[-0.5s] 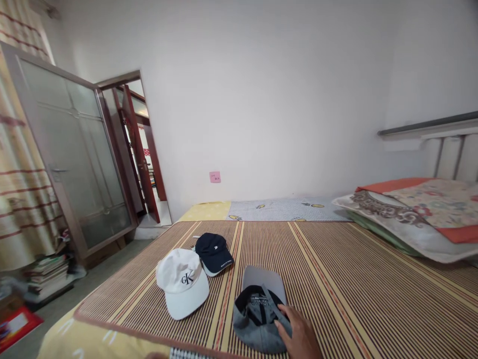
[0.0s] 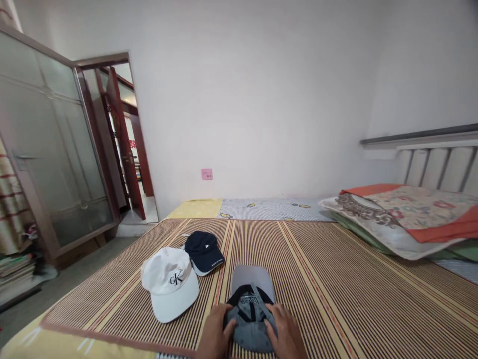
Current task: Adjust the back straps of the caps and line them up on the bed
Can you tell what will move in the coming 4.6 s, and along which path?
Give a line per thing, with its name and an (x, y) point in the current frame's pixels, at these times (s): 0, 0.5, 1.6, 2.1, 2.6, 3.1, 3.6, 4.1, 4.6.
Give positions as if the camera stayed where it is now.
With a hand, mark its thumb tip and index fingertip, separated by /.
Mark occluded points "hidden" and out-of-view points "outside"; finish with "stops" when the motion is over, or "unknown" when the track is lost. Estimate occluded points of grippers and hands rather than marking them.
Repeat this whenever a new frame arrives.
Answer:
gray baseball cap: (251, 309) (250, 308) (248, 280) (248, 279) (244, 277) (244, 275) (246, 278) stops
right hand: (269, 318)/(264, 307) (268, 315)/(264, 306) (263, 274)/(262, 283) (254, 275)/(260, 286) (252, 268)/(248, 262) (250, 253)/(248, 258) (240, 264)/(243, 276) (236, 268)/(239, 282) (235, 268)/(239, 279)

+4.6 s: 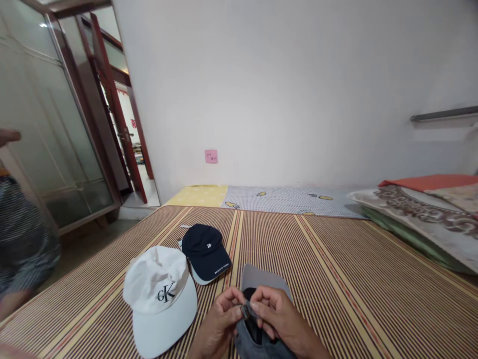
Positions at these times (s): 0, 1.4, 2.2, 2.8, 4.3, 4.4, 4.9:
left hand: (242, 308)/(242, 306) (246, 308)/(246, 310) (253, 309)/(250, 310) (250, 305)/(246, 308) (261, 320)/(264, 321) (261, 322)/(263, 322) (262, 320)/(264, 325)
right hand: (249, 300)/(252, 310) (250, 311)/(255, 310) (251, 304)/(253, 305) (251, 303)/(248, 307) (261, 292)/(257, 299) (261, 291)/(256, 297) (264, 296)/(263, 301)

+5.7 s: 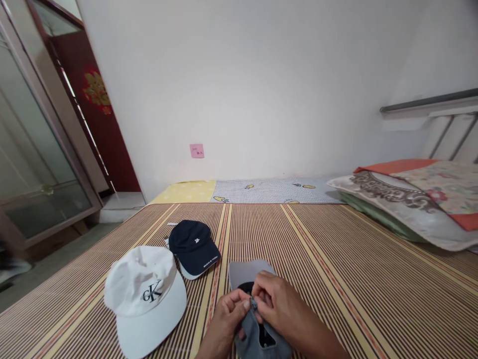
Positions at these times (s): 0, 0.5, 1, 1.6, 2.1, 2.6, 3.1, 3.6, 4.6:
left hand: (253, 298)/(253, 312) (252, 300)/(253, 311) (254, 301)/(254, 314) (249, 304)/(252, 309) (250, 305)/(252, 315) (250, 307)/(250, 316) (248, 306)/(250, 317) (247, 306)/(249, 317) (249, 317)/(256, 324)
right hand: (262, 300)/(258, 304) (263, 308)/(261, 311) (263, 309)/(260, 314) (263, 311)/(256, 311) (263, 323)/(255, 317) (265, 319)/(257, 320) (259, 312)/(259, 324) (258, 317)/(250, 320) (256, 315)/(249, 321)

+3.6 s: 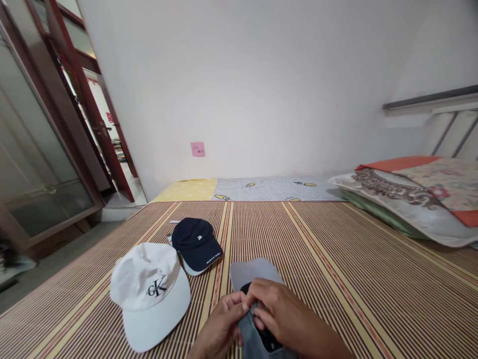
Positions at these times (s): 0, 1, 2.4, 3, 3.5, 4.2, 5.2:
left hand: (250, 300)/(252, 311) (253, 310)/(259, 317) (249, 299)/(250, 307) (245, 295)/(245, 304) (247, 294)/(245, 304) (248, 301)/(246, 297) (253, 308)/(245, 311)
right hand: (262, 310)/(254, 313) (259, 308)/(253, 314) (258, 297)/(253, 303) (255, 306)/(248, 305) (242, 317)/(237, 316) (264, 307)/(265, 312) (266, 319)/(253, 298)

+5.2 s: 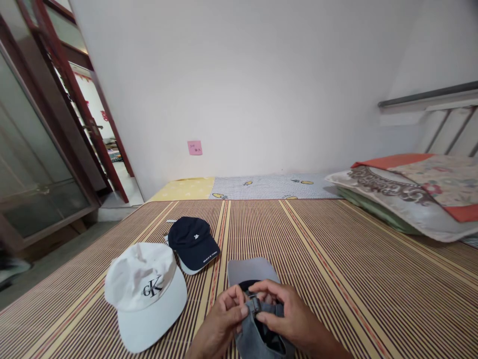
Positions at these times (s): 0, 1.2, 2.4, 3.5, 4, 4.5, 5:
left hand: (248, 307)/(241, 309) (247, 310)/(241, 302) (238, 310)/(238, 303) (245, 304)/(239, 305) (248, 305)/(239, 310) (245, 307)/(237, 307) (247, 310)/(236, 308)
right hand: (262, 317)/(248, 296) (257, 304)/(253, 305) (272, 300)/(271, 301) (259, 313)/(249, 305) (257, 316)/(249, 308) (253, 317)/(245, 307) (254, 316)/(244, 308)

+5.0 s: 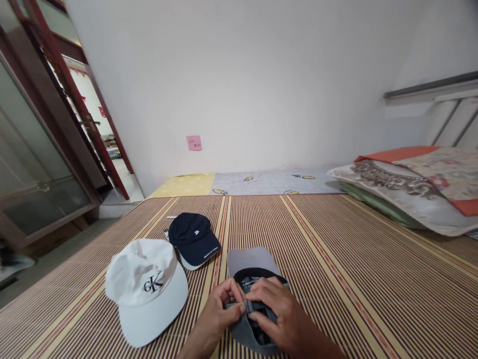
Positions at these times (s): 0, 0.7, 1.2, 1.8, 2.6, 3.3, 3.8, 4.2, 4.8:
gray baseball cap: (257, 302) (257, 303) (257, 302) (258, 302) (256, 302) (255, 303) (252, 307) (268, 354) (265, 312)
left hand: (249, 306)/(237, 304) (251, 307)/(244, 310) (250, 308)/(246, 309) (243, 301)/(246, 308) (239, 311)/(243, 294) (231, 301)/(228, 299) (214, 328)/(231, 320) (221, 333)/(231, 332) (224, 275)/(249, 278)
right hand: (255, 311)/(245, 304) (257, 313)/(251, 307) (258, 302)/(251, 303) (264, 286)/(262, 294) (277, 279)/(284, 294) (278, 286)/(279, 297) (296, 308)/(276, 309) (302, 323)/(292, 326) (288, 274)/(270, 269)

